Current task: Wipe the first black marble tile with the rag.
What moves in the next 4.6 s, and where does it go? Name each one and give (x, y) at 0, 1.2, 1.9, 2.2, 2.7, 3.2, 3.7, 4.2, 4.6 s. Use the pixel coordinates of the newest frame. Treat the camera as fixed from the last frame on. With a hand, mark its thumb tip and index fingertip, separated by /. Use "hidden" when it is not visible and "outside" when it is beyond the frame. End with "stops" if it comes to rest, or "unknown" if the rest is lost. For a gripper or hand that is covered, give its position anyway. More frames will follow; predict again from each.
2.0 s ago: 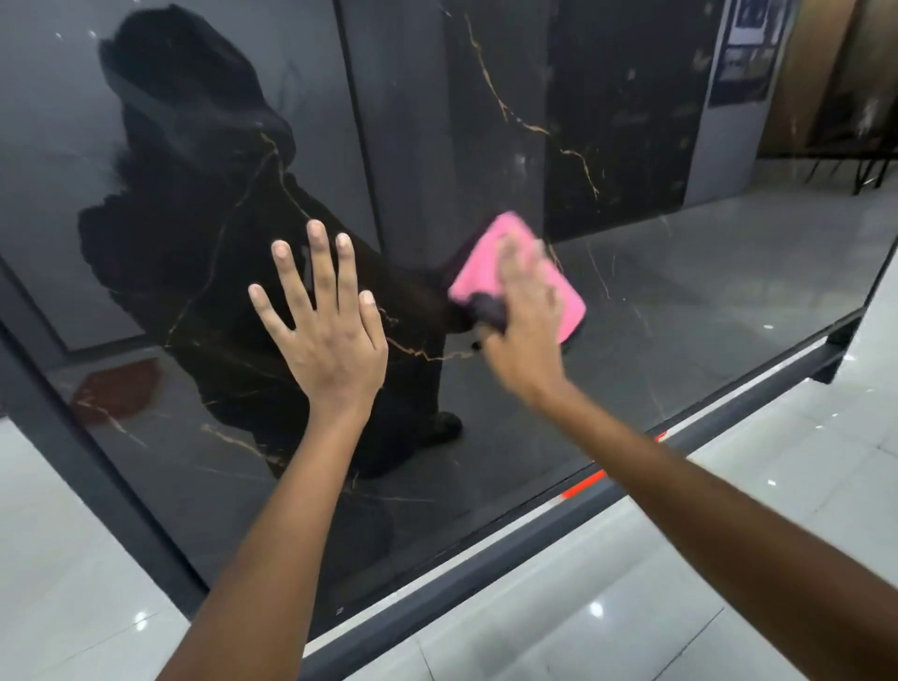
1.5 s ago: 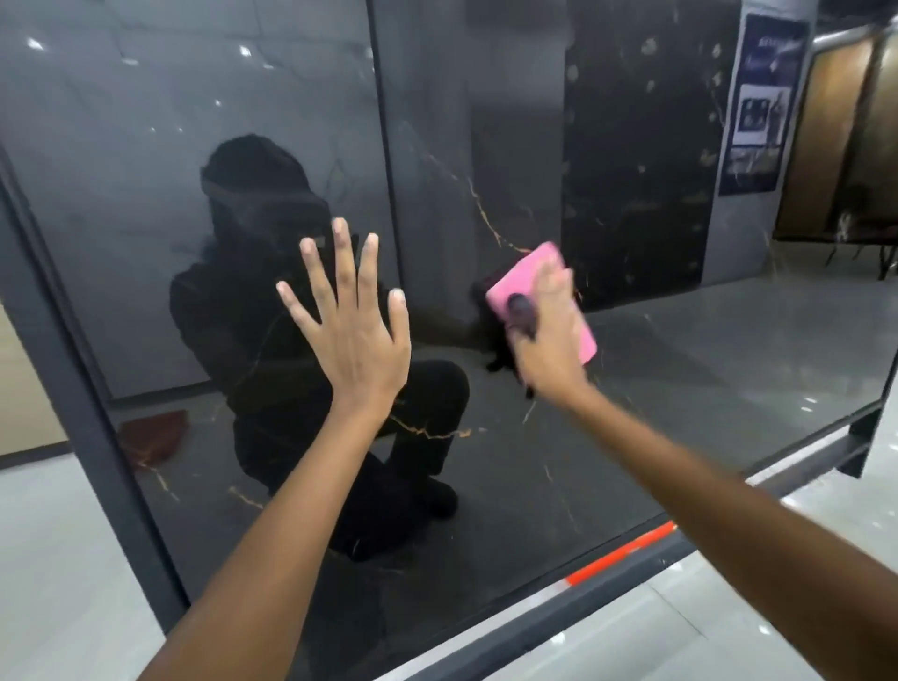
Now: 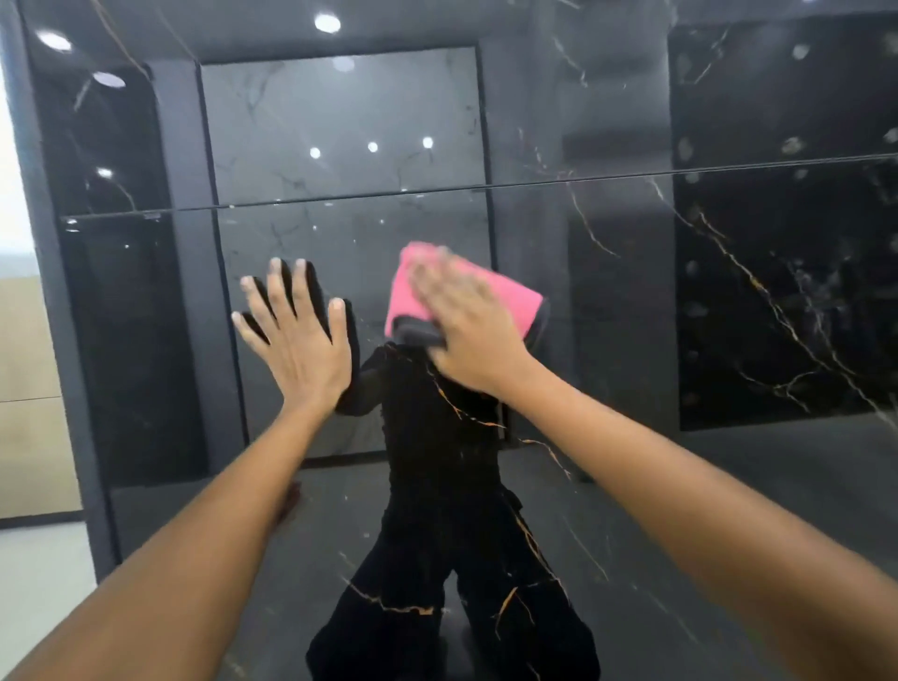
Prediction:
pink rag with dark trim: (463, 298) (503, 239) (590, 287) (490, 527) (489, 471) (384, 409) (408, 455) (385, 507) (378, 503)
left hand: (332, 307)/(299, 271) (322, 319)/(291, 276) (370, 475)/(341, 434) (373, 480)/(344, 440) (365, 481)/(349, 439) (271, 488)/(246, 444) (267, 493)/(246, 449) stops
right hand: (432, 332)/(423, 263) (481, 270)/(464, 204) (554, 310)/(554, 248) (478, 562)/(432, 516) (466, 513)/(431, 459) (364, 442)/(336, 387) (393, 503)/(349, 464) (395, 540)/(329, 517) (359, 550)/(320, 498)

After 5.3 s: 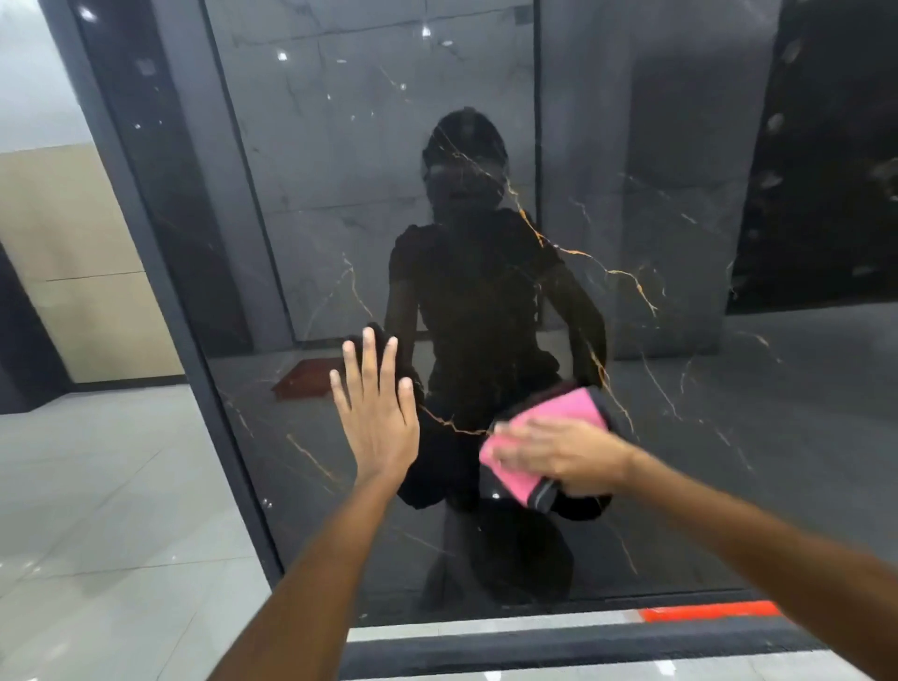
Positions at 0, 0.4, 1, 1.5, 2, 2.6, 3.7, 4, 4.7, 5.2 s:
pink rag with dark trim: (547, 444) (545, 462) (575, 308) (652, 306) (619, 504) (566, 546) (566, 587) (721, 495) (662, 581) (689, 533)
left hand: (401, 380)/(383, 338) (406, 381)/(380, 343) (409, 380)/(384, 343) (472, 406)/(456, 365) (472, 410)/(459, 373) (471, 415)/(452, 379) (489, 516)/(476, 485) (513, 503)/(495, 470) (577, 493)/(570, 460) (574, 489)/(565, 451)
right hand: (559, 446)/(500, 425) (549, 477)/(498, 453) (538, 339)/(526, 292) (631, 322)/(612, 279) (629, 494)/(575, 472) (576, 548)/(530, 517) (561, 588)/(524, 565) (687, 506)/(740, 490) (666, 559)/(681, 571) (659, 514)/(716, 514)

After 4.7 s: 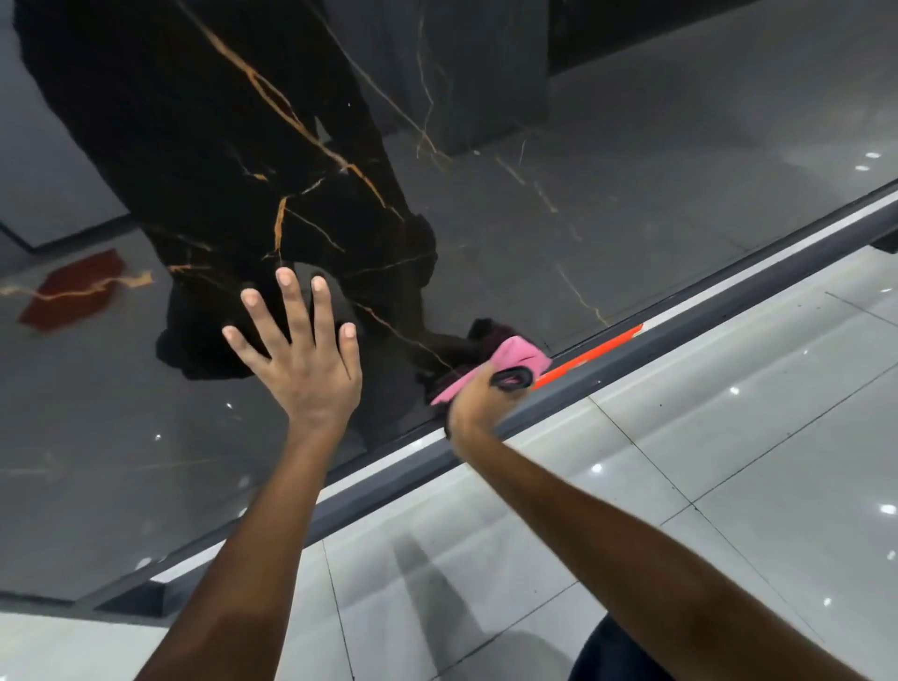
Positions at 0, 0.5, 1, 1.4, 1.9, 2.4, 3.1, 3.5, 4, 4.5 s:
pink rag with dark trim: (494, 374) (501, 316) (595, 56) outside outside outside outside outside hidden hidden
left hand: (344, 322)/(302, 278) (334, 318)/(297, 267) (77, 66)/outside (135, 66)/outside (132, 67)/outside unknown
right hand: (492, 350)/(512, 355) (465, 308)/(527, 282) (542, 61)/outside outside outside outside outside unknown

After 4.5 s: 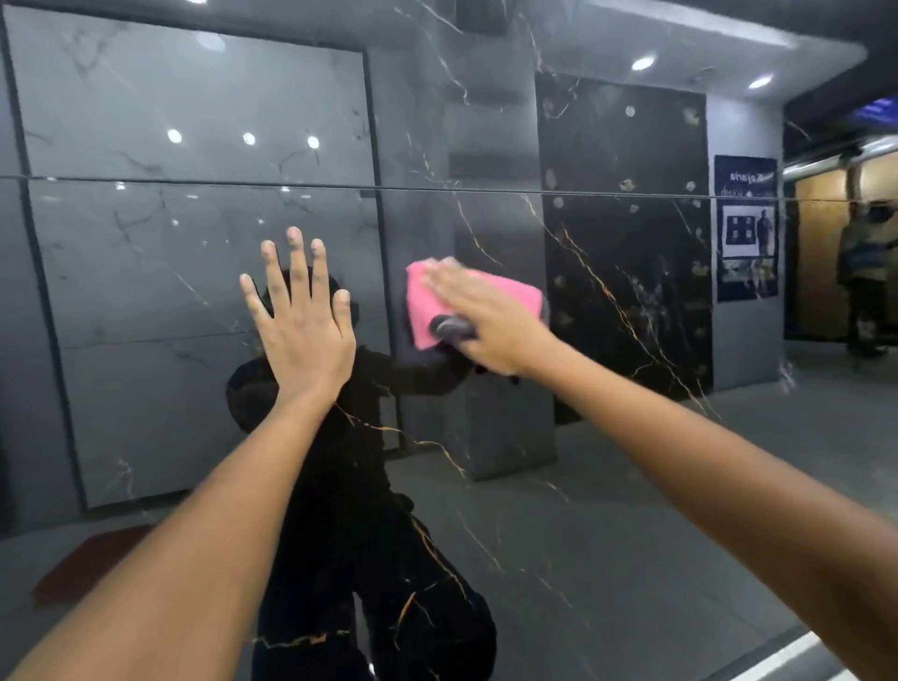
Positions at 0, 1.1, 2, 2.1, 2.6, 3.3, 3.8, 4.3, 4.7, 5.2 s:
pink rag with dark trim: (473, 302) (576, 297) (632, 248) (636, 237) (589, 229) (573, 307) (557, 439) (532, 482) (507, 503) (576, 441)
left hand: (333, 289)/(303, 238) (347, 293)/(315, 247) (469, 300)/(439, 259) (470, 300)/(440, 259) (468, 301)/(438, 262) (460, 325)/(434, 292) (447, 368)/(422, 330) (428, 442)/(406, 402) (420, 455)/(405, 413) (451, 528)/(422, 491)
right hand: (477, 316)/(453, 260) (557, 286)/(582, 250) (612, 249)/(625, 208) (612, 225)/(627, 200) (539, 257)/(547, 198) (564, 331)/(540, 295) (562, 432)/(518, 416) (546, 503)/(497, 496) (511, 539)/(468, 504) (560, 497)/(542, 448)

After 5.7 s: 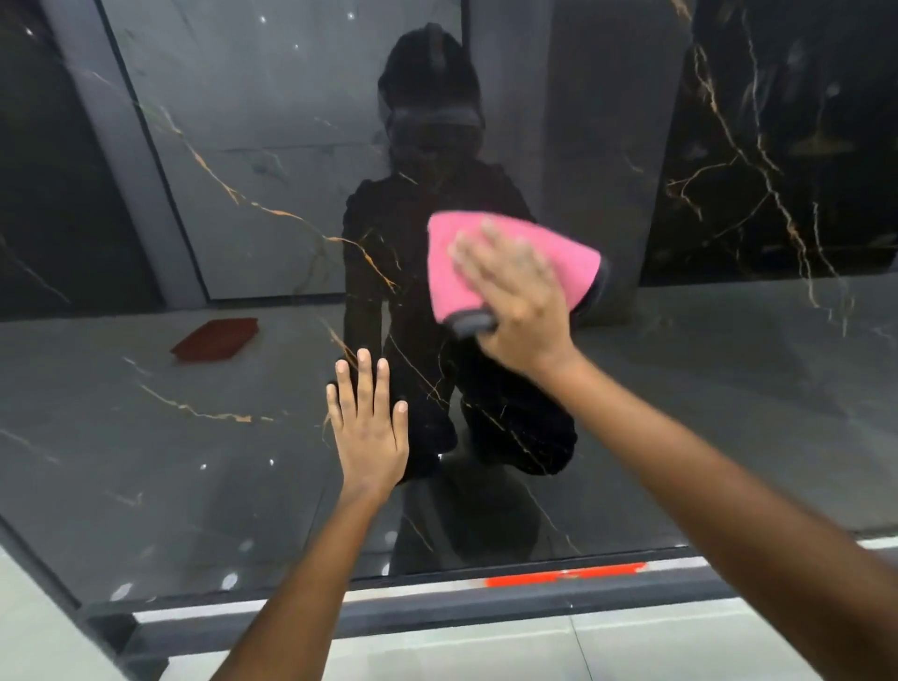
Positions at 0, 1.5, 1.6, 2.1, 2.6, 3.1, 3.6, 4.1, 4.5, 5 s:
pink rag with dark trim: (511, 270) (540, 309) (541, 302) (576, 156) (591, 248) (557, 194) (683, 5) outside (623, 266) (630, 393)
left hand: (395, 396)/(374, 349) (496, 251)/(490, 241) (509, 233)/(497, 236) (466, 90)/(429, 50) (450, 140)/(414, 67) (450, 121)/(418, 52) (464, 59)/outside (457, 64)/outside (475, 146)/(451, 67) (467, 287)/(442, 236)
right hand: (478, 291)/(461, 241) (542, 295)/(533, 232) (554, 271)/(559, 206) (593, 132)/(617, 78) (577, 262)/(584, 192) (575, 220)/(585, 124) (684, 37)/outside outside (636, 248)/(604, 199) (639, 404)/(589, 386)

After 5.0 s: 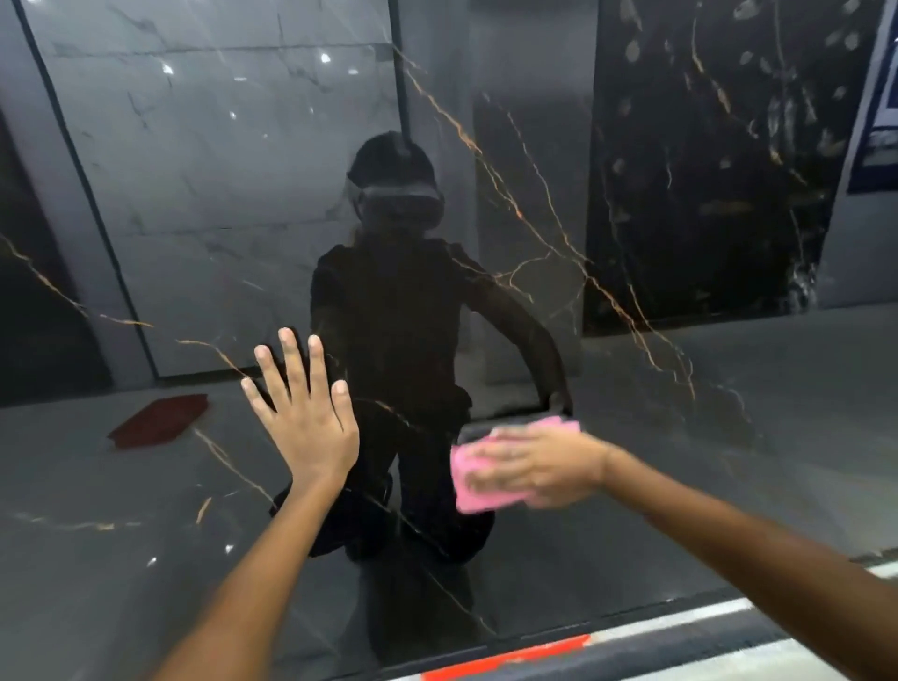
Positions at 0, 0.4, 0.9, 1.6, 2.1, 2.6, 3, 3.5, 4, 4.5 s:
pink rag with dark trim: (511, 463) (460, 489) (416, 462) (469, 598) (459, 542) (516, 579) (625, 592) (591, 497) (624, 411) (626, 338)
left hand: (330, 376)/(298, 331) (330, 376)/(298, 332) (311, 434)/(288, 391) (315, 463)/(291, 424) (389, 504)/(380, 465) (396, 513)/(382, 479) (391, 508)/(380, 474) (395, 508)/(382, 474) (397, 385)/(375, 338) (397, 385)/(369, 339)
right hand: (524, 473)/(469, 460) (467, 505)/(417, 480) (429, 499)/(386, 471) (488, 600)/(430, 606) (453, 574)/(440, 529) (501, 572)/(549, 563) (619, 569)/(658, 589) (539, 495)/(594, 477) (603, 411)/(659, 387) (573, 344)/(629, 305)

